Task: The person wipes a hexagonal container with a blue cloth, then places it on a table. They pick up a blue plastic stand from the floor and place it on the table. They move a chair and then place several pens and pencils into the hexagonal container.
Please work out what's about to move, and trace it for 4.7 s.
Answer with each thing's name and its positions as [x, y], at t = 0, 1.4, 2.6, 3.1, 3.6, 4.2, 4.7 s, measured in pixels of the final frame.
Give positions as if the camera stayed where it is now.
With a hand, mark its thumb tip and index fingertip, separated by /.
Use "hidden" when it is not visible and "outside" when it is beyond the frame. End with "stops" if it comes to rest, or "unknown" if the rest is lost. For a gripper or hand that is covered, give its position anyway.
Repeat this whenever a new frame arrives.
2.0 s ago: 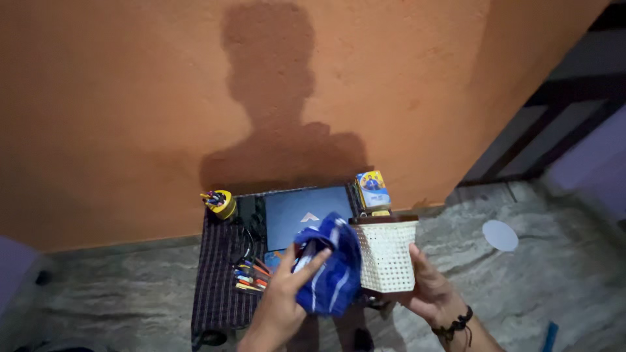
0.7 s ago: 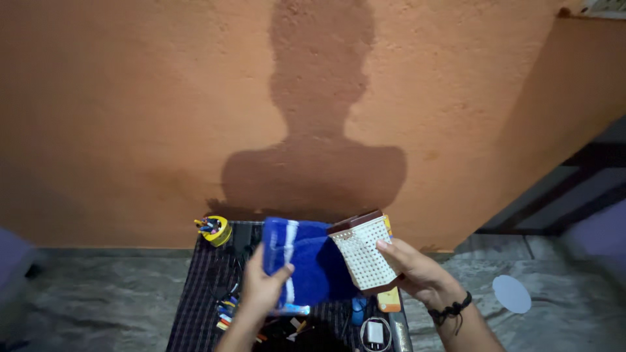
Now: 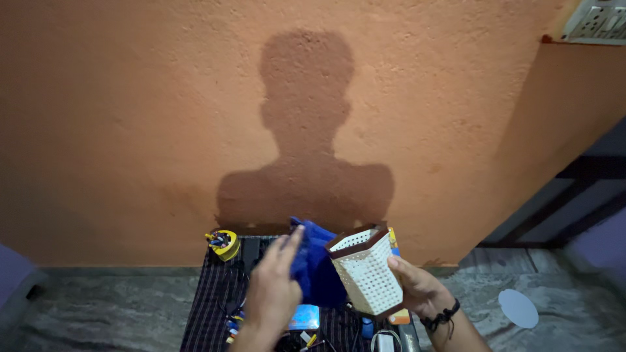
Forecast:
white hexagonal container with brown rim: [368, 273] [389, 230] hidden [368, 218] [380, 215] [383, 216] [397, 239]
blue cloth with white stripes: [315, 264] [360, 266] [348, 255] [353, 255] [349, 244] [370, 258] [365, 244]
left hand: [288, 272]/[298, 225] [366, 296]/[379, 257] [347, 280]/[359, 231] [359, 270]/[355, 241] [354, 267]/[343, 225] [376, 266]/[368, 234] [376, 266]/[366, 232]
right hand: [392, 260]/[361, 259] [392, 241]/[388, 221] [384, 237]/[365, 246] [391, 233]/[366, 224] [394, 236]/[381, 225] [400, 231]/[375, 223] [385, 262]/[390, 230]

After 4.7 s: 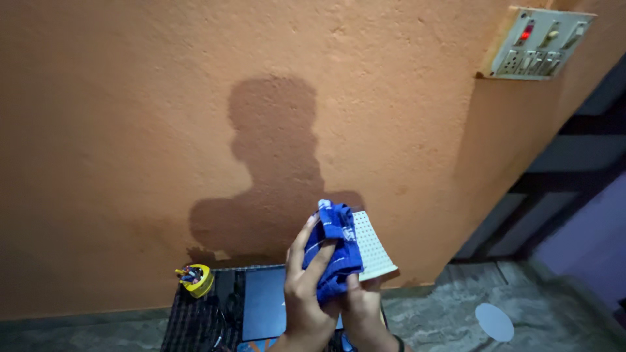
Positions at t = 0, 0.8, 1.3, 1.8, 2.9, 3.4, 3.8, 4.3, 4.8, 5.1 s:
white hexagonal container with brown rim: [364, 246] [321, 203] [318, 204] [326, 219] [320, 229] [317, 228] [324, 205] [328, 211] [339, 222] [339, 223]
blue cloth with white stripes: [334, 249] [307, 198] [315, 216] [298, 221] [303, 222] [301, 226] [320, 229] [317, 228] [321, 230] [323, 243]
left hand: [345, 270]/[335, 238] [311, 217]/[309, 189] [316, 237]/[316, 207] [297, 237]/[296, 208] [304, 242]/[302, 215] [299, 249]/[301, 216] [323, 245]/[324, 220] [327, 243]/[320, 217] [321, 254]/[324, 221] [318, 266]/[327, 234]
right hand: [353, 269]/[358, 239] [327, 201]/[313, 197] [337, 203]/[319, 199] [308, 217]/[308, 223] [317, 220]/[304, 223] [312, 225]/[300, 227] [354, 201]/[336, 200] [345, 221]/[328, 223] [356, 225]/[338, 219] [351, 224]/[332, 217]

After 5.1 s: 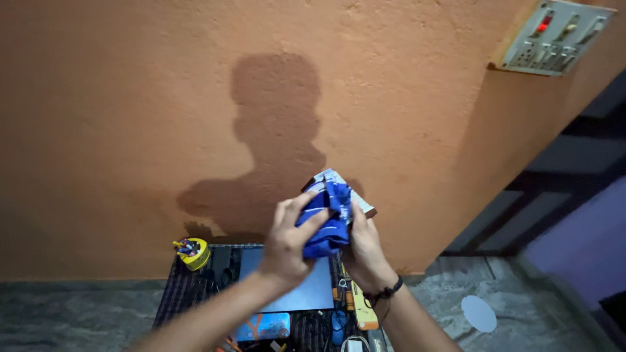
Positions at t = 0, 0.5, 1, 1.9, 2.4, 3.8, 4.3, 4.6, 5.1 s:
white hexagonal container with brown rim: [341, 197] [342, 214] [332, 197] [342, 184] [343, 190] [362, 186] [364, 183] [371, 188] [365, 190]
blue cloth with white stripes: [327, 218] [321, 227] [318, 203] [327, 198] [321, 192] [348, 218] [346, 214] [347, 210] [343, 203]
left hand: [321, 241]/[331, 208] [303, 258]/[325, 213] [313, 224]/[319, 193] [323, 222]/[328, 187] [322, 216]/[321, 179] [354, 240]/[352, 207] [353, 236]/[351, 200] [346, 236]/[350, 197] [339, 230]/[345, 195]
right hand: [355, 198]/[334, 191] [349, 215]/[330, 211] [344, 195]/[323, 187] [356, 197]/[337, 190] [363, 200]/[344, 196] [388, 201]/[361, 195] [397, 195]/[375, 189] [383, 205]/[363, 196] [382, 199]/[358, 187]

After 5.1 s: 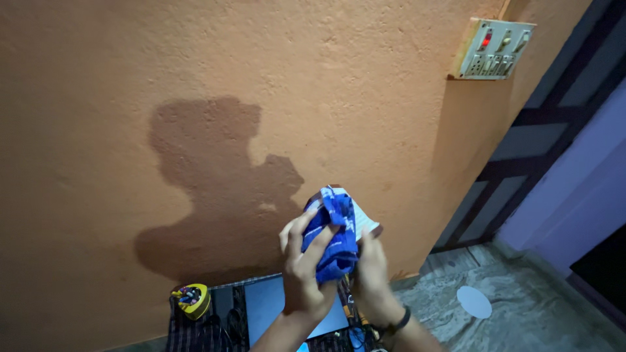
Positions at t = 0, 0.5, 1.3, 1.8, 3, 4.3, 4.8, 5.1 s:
white hexagonal container with brown rim: [349, 218] [341, 224] [348, 228] [353, 233] [379, 240] [365, 248] [373, 244] [366, 245]
blue cloth with white stripes: [332, 236] [328, 245] [328, 236] [299, 227] [347, 244] [320, 231] [274, 239] [306, 250]
left hand: [332, 264]/[332, 227] [335, 269]/[332, 235] [342, 257]/[331, 221] [307, 243]/[299, 209] [358, 271]/[354, 230] [332, 254]/[312, 216] [267, 256]/[261, 223] [302, 238]/[301, 233]
right hand: [367, 225]/[342, 216] [366, 223]/[340, 217] [373, 222]/[348, 222] [383, 226]/[361, 222] [391, 229]/[371, 217] [396, 239]/[372, 228] [408, 240]/[382, 227] [397, 233]/[374, 220]

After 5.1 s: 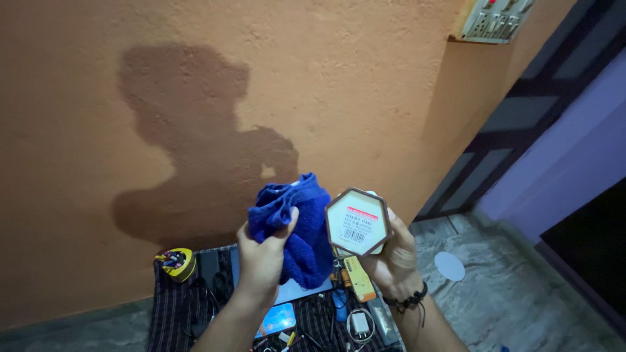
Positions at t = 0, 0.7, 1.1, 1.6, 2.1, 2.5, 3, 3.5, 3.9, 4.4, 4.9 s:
white hexagonal container with brown rim: [358, 223] [342, 237] [354, 251] [347, 231] [345, 226] [332, 220] [323, 213] [327, 202] [330, 203] [323, 210] [309, 204]
blue cloth with white stripes: [295, 229] [305, 261] [296, 249] [323, 255] [324, 259] [325, 263] [298, 237] [299, 222] [323, 224] [323, 247] [305, 207]
left hand: [291, 216]/[290, 211] [309, 226]/[320, 221] [331, 267]/[327, 244] [320, 269]/[317, 231] [331, 298]/[332, 245] [352, 288]/[345, 250] [323, 265]/[325, 253] [318, 255]/[319, 243] [317, 257]/[311, 214] [318, 259]/[326, 237] [315, 235]/[320, 216]
right hand: [390, 210]/[366, 196] [365, 206]/[340, 210] [360, 205]/[346, 217] [368, 204]/[343, 204] [369, 200]/[348, 198] [346, 190]/[339, 192] [338, 186]/[327, 190] [353, 180]/[335, 181] [353, 183]/[330, 183] [348, 190]/[325, 192] [313, 186]/[299, 190]

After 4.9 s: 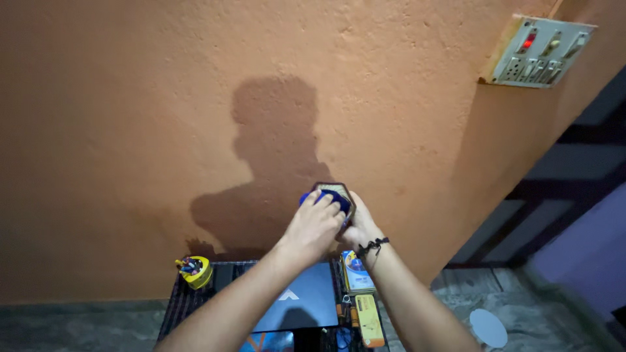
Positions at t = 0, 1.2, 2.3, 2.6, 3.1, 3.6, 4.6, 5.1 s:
white hexagonal container with brown rim: [334, 202] [330, 184] [339, 188] [335, 188] [326, 195] [324, 199] [342, 205] [341, 207]
blue cloth with white stripes: [328, 201] [319, 185] [343, 206] [332, 200] [322, 204] [323, 213] [327, 217] [279, 208]
left hand: [335, 229]/[341, 212] [338, 202]/[338, 198] [340, 204]/[349, 195] [326, 205]/[321, 186] [321, 208]/[313, 192] [316, 217]/[316, 199] [318, 228]/[317, 209] [263, 228]/[253, 208]
right hand: [339, 186]/[325, 188] [338, 174]/[329, 175] [354, 175]/[334, 175] [352, 175]/[332, 175] [346, 183]/[326, 184] [343, 183]/[332, 190] [350, 188]/[336, 191] [348, 189]/[337, 185]

